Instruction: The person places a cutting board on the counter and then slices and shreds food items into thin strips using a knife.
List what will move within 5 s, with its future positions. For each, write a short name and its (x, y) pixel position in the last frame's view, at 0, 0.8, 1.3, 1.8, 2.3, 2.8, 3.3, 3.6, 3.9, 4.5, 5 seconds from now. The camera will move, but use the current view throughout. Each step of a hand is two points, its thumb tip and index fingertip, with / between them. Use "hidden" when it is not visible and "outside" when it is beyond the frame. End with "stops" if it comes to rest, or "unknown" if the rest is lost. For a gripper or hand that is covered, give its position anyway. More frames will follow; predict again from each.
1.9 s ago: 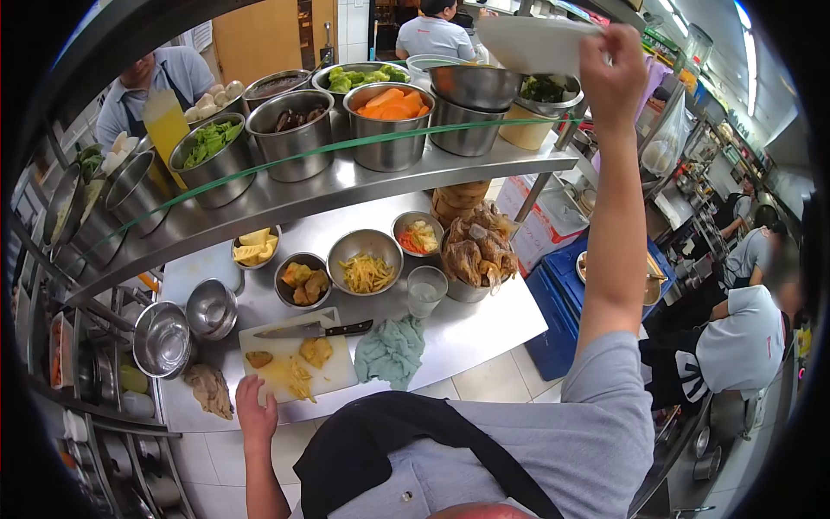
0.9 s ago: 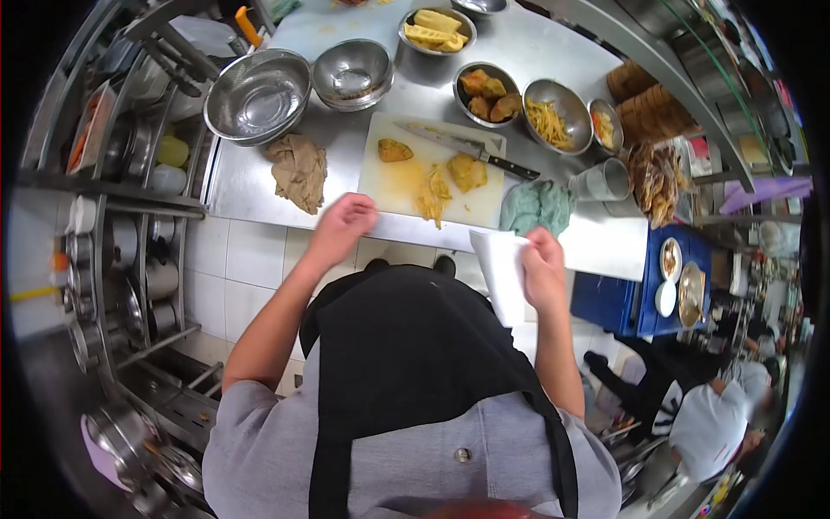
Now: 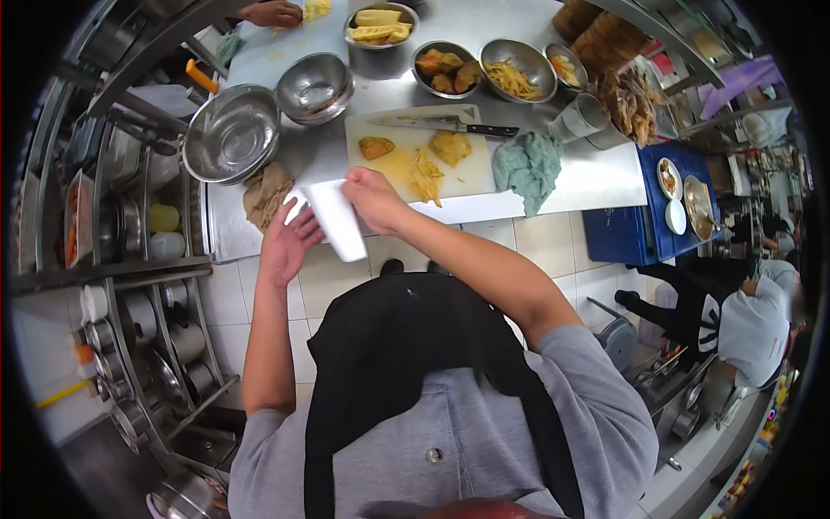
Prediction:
white paper towel: (332, 217) (297, 217) (304, 213) (425, 210) hidden hidden hidden hidden hidden hidden hidden
white cutting board: (419, 154) (418, 157) (419, 155) (416, 152) (416, 151) (418, 162) (422, 171) stops
black-handled chef's knife: (450, 125) (450, 125) (450, 125) (450, 125) (450, 125) (450, 125) (450, 125) (448, 135) (461, 119) (472, 149) (462, 149)
left hand: (293, 208)/(299, 198) (357, 196)/(344, 180) (334, 204)/(328, 188) (429, 219)/(414, 192) (456, 209)/(437, 188) (357, 199)/(346, 190) (375, 220)/(364, 203) (400, 223)/(400, 204) (438, 217)/(446, 207) (425, 197)/(428, 181) (426, 190)/(427, 174)
right hand: (337, 187)/(340, 189) (486, 183)/(489, 182) (486, 175)/(490, 174) (488, 170)/(494, 168) (489, 168)/(492, 166) (487, 187)/(494, 183) (502, 159)/(499, 148) (486, 150)/(476, 139) (502, 158)/(504, 150) (482, 188)/(485, 194) (476, 184)/(478, 192)

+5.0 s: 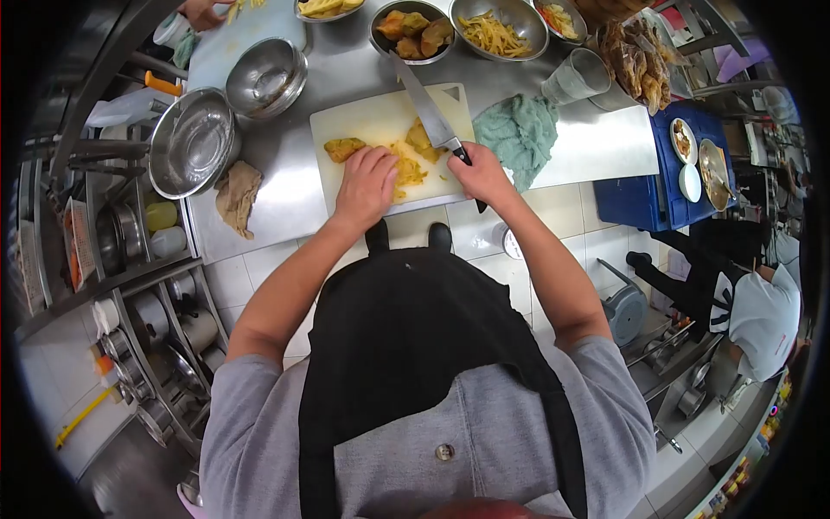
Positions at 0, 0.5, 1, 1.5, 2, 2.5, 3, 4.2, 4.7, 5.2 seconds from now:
black-handled chef's knife: (434, 123) (448, 139) (462, 154) (509, 153) (513, 155) (519, 163) (498, 174) (431, 198) (432, 194) (428, 185)
yellow food slice: hidden hidden hidden hidden hidden (444, 129) (403, 95) (399, 177) (404, 176) (406, 174)
left hand: (395, 174)/(395, 156) (384, 196)/(414, 177) (390, 171)/(390, 162) (416, 138)/(422, 128) (427, 141)/(439, 130) (440, 133)/(446, 120) (400, 104)/(399, 89) (394, 192)/(392, 182) (395, 184)/(400, 171) (401, 189)/(406, 175)
right hand: (453, 161)/(458, 169) (460, 173)/(466, 181) (469, 188)/(473, 172) (494, 191)/(498, 172) (494, 191)/(496, 175) (498, 195)/(500, 180) (497, 213)/(498, 195) (467, 234)/(466, 218) stops

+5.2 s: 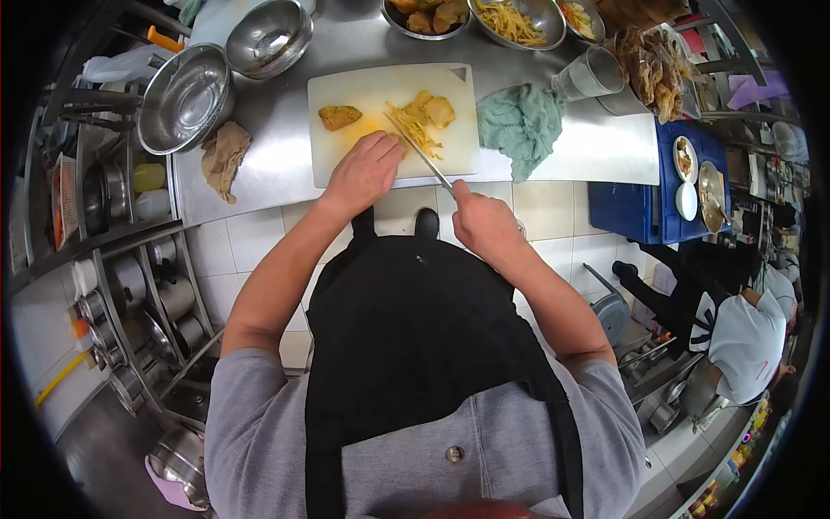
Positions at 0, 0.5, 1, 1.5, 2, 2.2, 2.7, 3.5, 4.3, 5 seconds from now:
yellow food slice: (401, 148) hidden hidden hidden hidden hidden (395, 144) (395, 143) (392, 141) (387, 139)
right hand: (462, 213)/(466, 200) (467, 214)/(464, 202) (462, 214)/(461, 200) (464, 215)/(460, 200) (464, 211)/(460, 198) (468, 211)/(464, 196) (471, 212)/(467, 195) stops

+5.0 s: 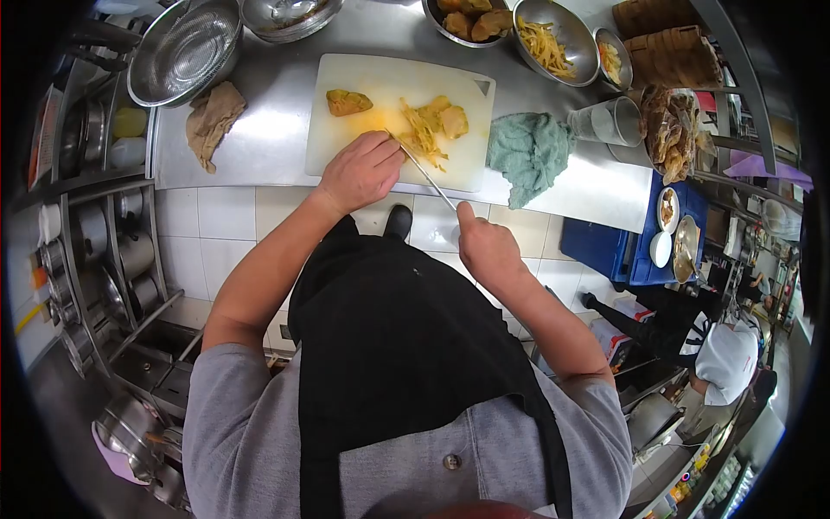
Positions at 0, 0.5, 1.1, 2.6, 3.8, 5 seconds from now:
black-handled chef's knife: (429, 179) (433, 174) (430, 181) (415, 162) (435, 177) (409, 160)
right hand: (469, 235)/(469, 221) (475, 235)/(473, 219) (475, 237)/(473, 223) (462, 219)/(456, 200) (482, 235)/(482, 222) (464, 213)/(458, 199)

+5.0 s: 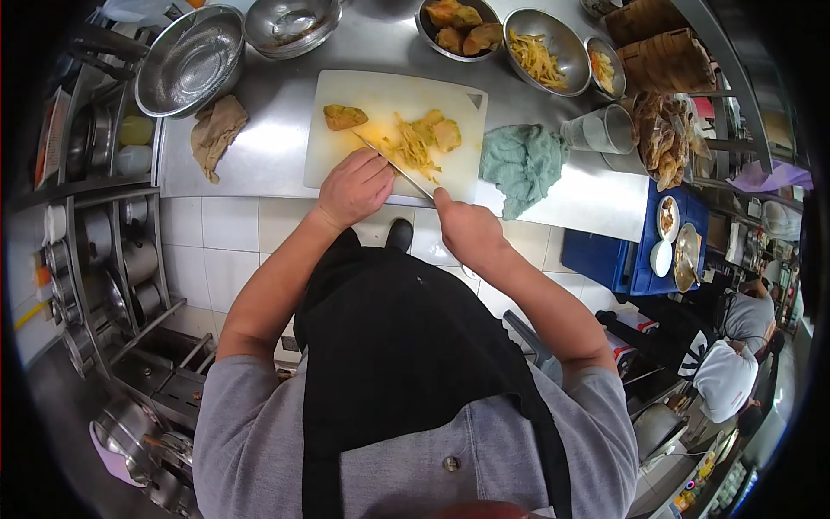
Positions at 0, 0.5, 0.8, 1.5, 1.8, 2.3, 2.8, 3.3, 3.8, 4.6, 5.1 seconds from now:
black-handled chef's knife: (403, 173) (430, 198) (405, 176) (428, 199) (405, 178) (426, 192) (433, 186) (432, 187) (425, 192) (414, 190) (415, 190)
left hand: (389, 178)/(390, 171) (387, 178)/(388, 173) (388, 178)/(388, 172) (387, 178)/(386, 175) (387, 180)/(387, 173) (369, 185)/(370, 177) (380, 182)/(384, 166) (388, 179)/(403, 155) (432, 129)/(436, 116) (437, 118)/(434, 112) (427, 133)/(426, 125)
right hand: (457, 225)/(451, 210) (479, 244)/(477, 231) (458, 226)/(451, 210) (472, 241)/(469, 225) (460, 226)/(452, 211) (475, 241)/(475, 224) (481, 228)/(478, 214) (470, 220)/(468, 203) (454, 224)/(456, 213) (447, 224)/(449, 215) (448, 226)/(449, 216)

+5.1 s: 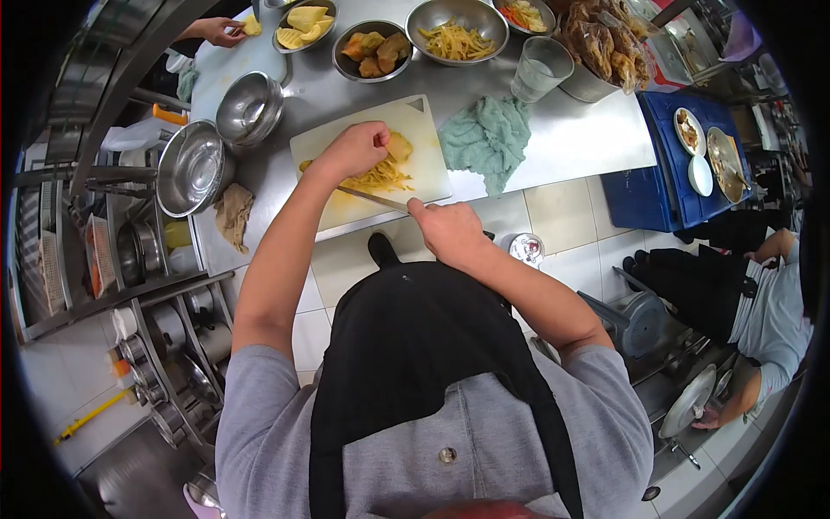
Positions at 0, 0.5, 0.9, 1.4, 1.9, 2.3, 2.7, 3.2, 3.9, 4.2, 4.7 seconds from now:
black-handled chef's knife: (386, 202) (395, 213) (395, 207) (406, 188) (402, 196) (405, 203) (413, 203) (394, 190) (394, 191) (418, 204) (405, 197)
small yellow food slice: (390, 138) (354, 134) (327, 169) (366, 187) (364, 179) (367, 180) (368, 180) hidden hidden hidden hidden
left hand: (384, 152)/(381, 146) (343, 139)/(344, 132) (321, 176)/(319, 165) (356, 191)/(360, 182) (367, 195)/(368, 182) stops
right hand: (428, 222)/(425, 214) (442, 237)/(432, 223) (443, 238)/(440, 225) (449, 227)/(449, 214) (447, 240)/(446, 226) (448, 240)/(445, 228) (458, 240)/(453, 228) (442, 225)/(436, 214) (443, 225)/(436, 211) (474, 244)/(466, 230) (456, 232)/(447, 217)

